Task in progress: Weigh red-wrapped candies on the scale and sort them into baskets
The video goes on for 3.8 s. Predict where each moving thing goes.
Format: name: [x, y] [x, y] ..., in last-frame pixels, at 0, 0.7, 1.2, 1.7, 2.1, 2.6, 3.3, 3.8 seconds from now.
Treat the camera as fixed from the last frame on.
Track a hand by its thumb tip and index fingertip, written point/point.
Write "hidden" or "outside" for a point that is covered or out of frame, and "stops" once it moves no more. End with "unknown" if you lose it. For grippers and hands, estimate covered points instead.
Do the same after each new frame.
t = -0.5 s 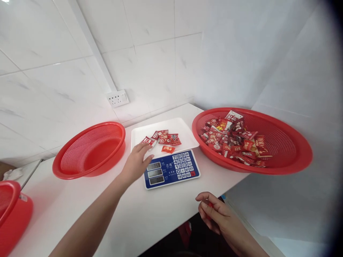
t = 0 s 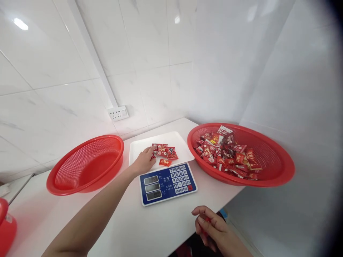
small bunch of red-and-white candy packets: [155, 148] [154, 147] [150, 147] [130, 155] [111, 162] [111, 162] [111, 162] hidden
left hand: [156, 158]/[157, 146] [158, 152]/[158, 148] [152, 150]/[151, 146] unknown

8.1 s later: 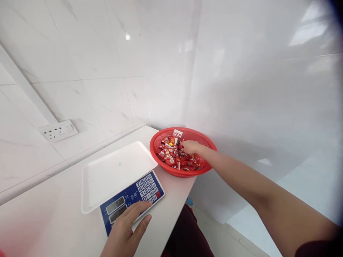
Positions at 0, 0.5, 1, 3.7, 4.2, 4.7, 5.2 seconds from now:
red candy packet with white dots: hidden [137, 157] [127, 156] stops
red KitKat packet: hidden hidden hidden hidden [182, 141] [155, 156] [138, 162]
small red and yellow candy: hidden hidden hidden hidden hidden [146, 165] [106, 171]
left hand: [148, 215]/[152, 205] [141, 213]/[147, 203] [126, 220]/[131, 210] unknown
right hand: [182, 151]/[181, 150] [139, 155]/[136, 152] [164, 147]/[161, 143] [184, 153]/[177, 149] [179, 147]/[177, 138] [156, 163]/[145, 153] [138, 164]/[133, 159]

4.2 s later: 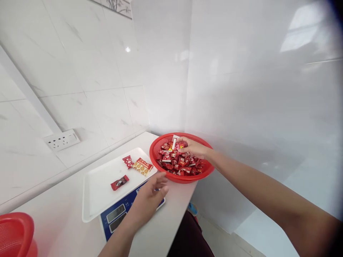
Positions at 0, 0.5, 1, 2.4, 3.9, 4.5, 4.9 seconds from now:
red plastic basket: [15, 236] [15, 236] [15, 236] [15, 236] [15, 236] [15, 236] outside
red KitKat packet: [181, 146] [155, 162] [139, 168] [135, 176] stops
small red and yellow candy: hidden [147, 171] [108, 178] [108, 181] stops
left hand: [167, 187]/[167, 175] [151, 170]/[151, 167] [111, 178]/[109, 177] outside outside outside outside
right hand: [178, 152]/[175, 144] [155, 169]/[144, 159] [138, 171]/[133, 165] [182, 171]/[180, 165] [179, 164]/[181, 166] [167, 203]/[166, 203] [167, 202]/[167, 201]

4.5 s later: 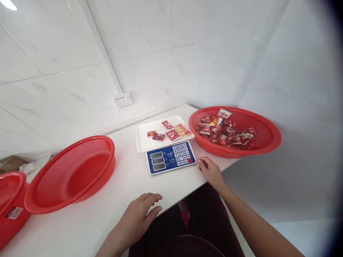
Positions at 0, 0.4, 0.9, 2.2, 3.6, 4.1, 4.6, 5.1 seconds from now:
red plastic basket: [72, 173] [72, 172] [100, 146] [122, 128] stops
yellow and red snack packet: [182, 131] [182, 131] [182, 131] [182, 131] hidden [111, 152] stops
left hand: [157, 206]/[162, 199] [110, 168]/[102, 162] [125, 156]/[124, 151] [152, 132]/[156, 124] unknown
right hand: [198, 160]/[197, 162] [198, 161]/[197, 161] [197, 159]/[197, 161] [179, 140]/[178, 134] [216, 129]/[210, 121] [230, 142]/[217, 138] [210, 141]/[199, 132] [213, 143]/[206, 140]

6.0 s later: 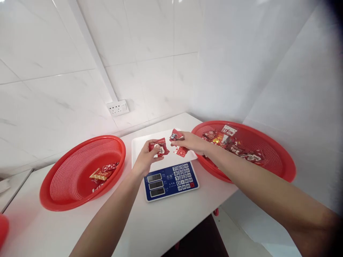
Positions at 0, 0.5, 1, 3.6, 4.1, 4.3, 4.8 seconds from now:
red candy packets with white logo: [159, 148] [150, 147] [151, 154] stops
pair of small red candies: [178, 141] [170, 153] [164, 153] stops
red packet with round emblem: hidden hidden hidden hidden [202, 155] [183, 194] [175, 153]
small red candy: hidden hidden hidden hidden [199, 147] [171, 183] [141, 169]
left hand: [161, 145]/[160, 141] [150, 144]/[148, 143] [153, 155]/[151, 149] [174, 231]/[180, 227] [180, 220]/[180, 200] [181, 203]/[177, 181] [147, 165]/[145, 165]
right hand: [170, 143]/[170, 140] [169, 147]/[169, 144] [172, 147]/[168, 140] [225, 163]/[224, 163] [196, 153]/[199, 149] [172, 185]/[175, 179] [175, 155]/[174, 150]

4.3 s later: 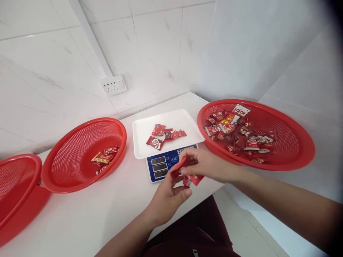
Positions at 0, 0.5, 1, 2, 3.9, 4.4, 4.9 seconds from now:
red packet with round emblem: [193, 178] [181, 135] [182, 139] stops
small red candy: [178, 167] [144, 153] [141, 135] [144, 172] hidden hidden hidden
left hand: [190, 187]/[184, 165] [150, 149]/[149, 149] [146, 135]/[145, 134] [146, 173]/[147, 162] unknown
right hand: [181, 170]/[183, 163] [181, 138]/[179, 133] [202, 132]/[199, 127] [214, 127]/[209, 119] [211, 172]/[201, 169] [211, 171]/[205, 166] [204, 173]/[198, 168]

